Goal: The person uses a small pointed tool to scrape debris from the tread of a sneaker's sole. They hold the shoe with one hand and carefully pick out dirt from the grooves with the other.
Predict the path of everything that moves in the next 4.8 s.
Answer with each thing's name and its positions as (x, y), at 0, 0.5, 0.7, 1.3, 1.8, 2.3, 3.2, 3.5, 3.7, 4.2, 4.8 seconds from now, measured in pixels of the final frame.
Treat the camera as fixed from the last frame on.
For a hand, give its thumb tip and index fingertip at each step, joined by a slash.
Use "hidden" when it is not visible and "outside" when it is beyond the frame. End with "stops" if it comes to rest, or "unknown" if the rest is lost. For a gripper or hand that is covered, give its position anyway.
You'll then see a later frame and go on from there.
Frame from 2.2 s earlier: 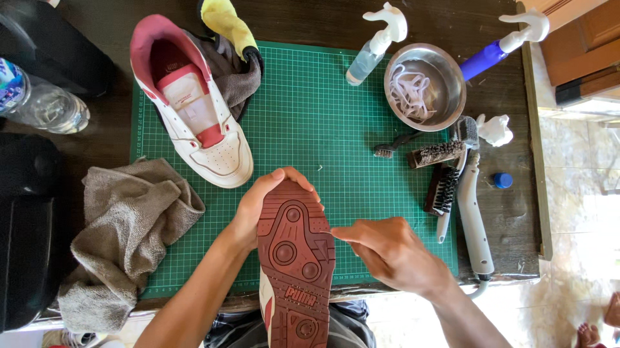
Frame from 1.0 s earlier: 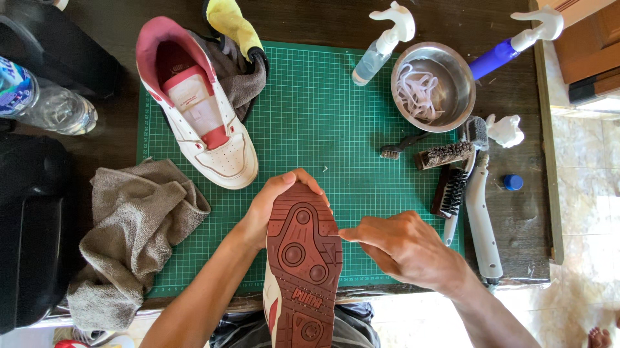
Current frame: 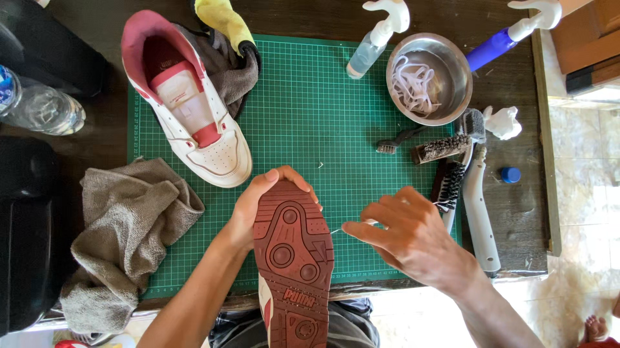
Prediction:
thin metal pick tool: (338, 230) (372, 242) (363, 239) (346, 235) (365, 238) (356, 235) (342, 235) (341, 235) (343, 236) (345, 235) (334, 232)
right hand: (367, 216)/(349, 227) (377, 221)/(356, 231) (371, 220)/(361, 241) (357, 223)/(359, 248) (360, 221)/(352, 232) (360, 220)/(357, 238) (347, 218)/(353, 242) (337, 221)/(352, 242) (337, 226)/(343, 236) (358, 230)/(335, 234) (356, 233)/(338, 234)

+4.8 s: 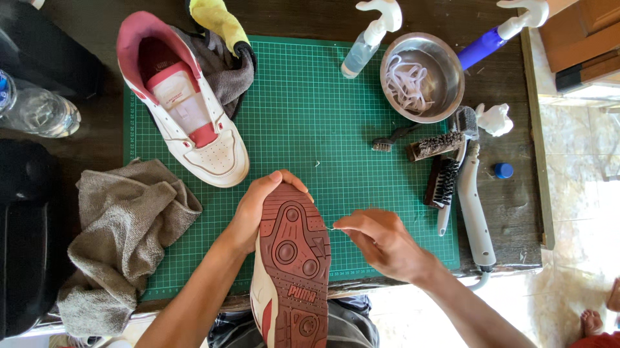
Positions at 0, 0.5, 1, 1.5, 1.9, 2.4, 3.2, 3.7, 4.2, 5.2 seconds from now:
right hand: (353, 230)/(335, 230) (355, 239)/(332, 232) (364, 238)/(337, 230) (359, 238)/(331, 230) (354, 238)/(334, 233) (358, 239)/(333, 232) (357, 239)/(343, 235) (360, 240)/(347, 235) (357, 237)/(340, 235) (359, 237)/(342, 234)

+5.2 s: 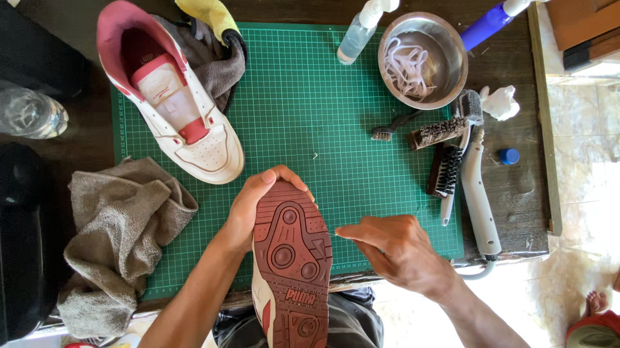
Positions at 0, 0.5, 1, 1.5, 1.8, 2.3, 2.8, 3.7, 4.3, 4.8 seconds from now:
thin metal pick tool: (332, 233) (332, 231) (351, 226) (344, 226) (327, 232) (340, 230) (319, 234) (359, 234) (351, 235) (368, 236)
left hand: (276, 171)/(303, 191) (275, 171)/(303, 192) (275, 172)/(300, 192) (273, 169)/(298, 192) (273, 169)/(298, 189) (273, 170)/(296, 192) (272, 170)/(296, 191) (271, 171)/(295, 192) (265, 170)/(290, 190) (269, 171)/(296, 190)
right hand: (358, 233)/(341, 230) (357, 218)/(340, 229) (355, 213)/(349, 227) (350, 215)/(352, 227) (345, 217)/(347, 228) (344, 217)/(358, 237) (336, 225)/(353, 246) (355, 214)/(345, 229) (350, 222)/(336, 228) (370, 219)/(345, 227)

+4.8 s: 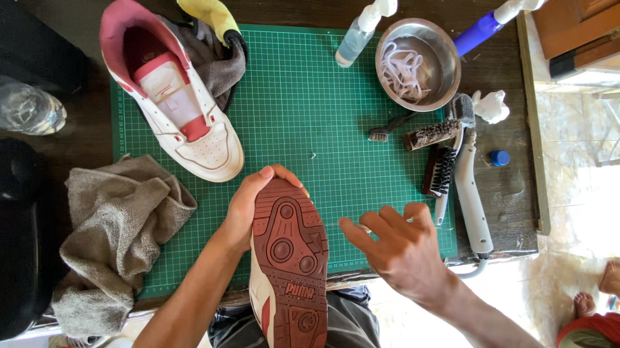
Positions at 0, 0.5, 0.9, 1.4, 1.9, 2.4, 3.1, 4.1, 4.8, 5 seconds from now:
thin metal pick tool: (368, 232) (358, 231) (348, 230) (344, 226) (353, 229) (347, 229) (350, 224) (341, 226) (367, 231) (357, 235)
right hand: (370, 216)/(346, 223) (364, 212)/(347, 223) (353, 219)/(345, 225) (357, 226)/(345, 230) (358, 216)/(350, 227) (351, 219)/(346, 226) (361, 209)/(355, 231) (341, 217)/(352, 234) (379, 208)/(359, 224) (357, 214)/(350, 230)

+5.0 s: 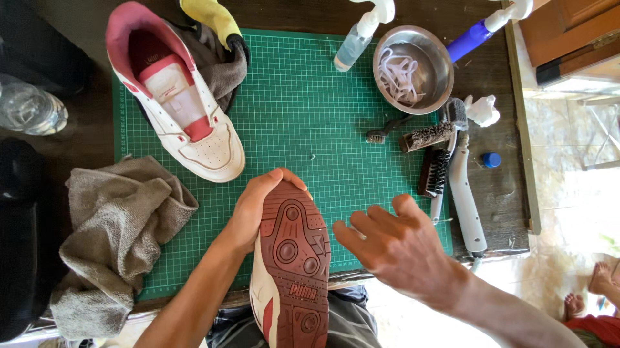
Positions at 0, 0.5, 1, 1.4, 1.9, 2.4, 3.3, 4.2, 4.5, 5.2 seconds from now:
thin metal pick tool: (358, 233) (350, 229) (332, 231) (358, 224) (341, 228) (336, 232) (352, 226) (338, 233) (347, 227) (340, 237)
right hand: (359, 213)/(352, 229) (381, 217)/(356, 225) (350, 232)/(339, 228) (374, 225)/(363, 225) (364, 223)/(347, 231) (352, 233)/(345, 230) (367, 226)/(360, 230) (351, 236)/(348, 235) (360, 229)/(353, 230) (361, 236)/(347, 232)

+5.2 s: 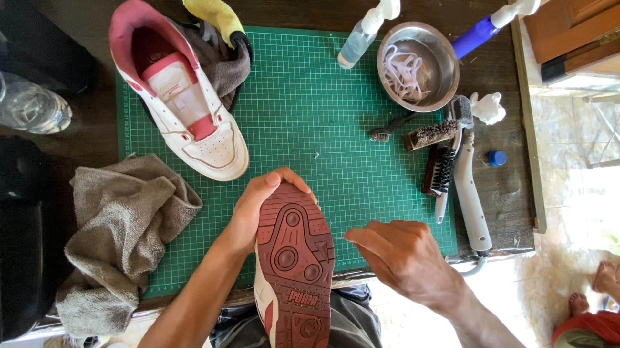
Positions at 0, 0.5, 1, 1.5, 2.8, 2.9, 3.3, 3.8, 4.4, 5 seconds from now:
thin metal pick tool: (342, 238) (351, 234) (368, 238) (364, 238) (370, 236) (339, 237) (334, 244) (328, 244) (335, 239) (362, 230)
right hand: (363, 236)/(350, 233) (359, 235)/(355, 232) (366, 227)/(350, 230) (348, 240)/(344, 238) (350, 238)/(344, 238) (347, 238)/(344, 238) (328, 235)/(328, 225) (340, 222)/(326, 226) (347, 240)/(346, 245) (377, 227)/(372, 243)

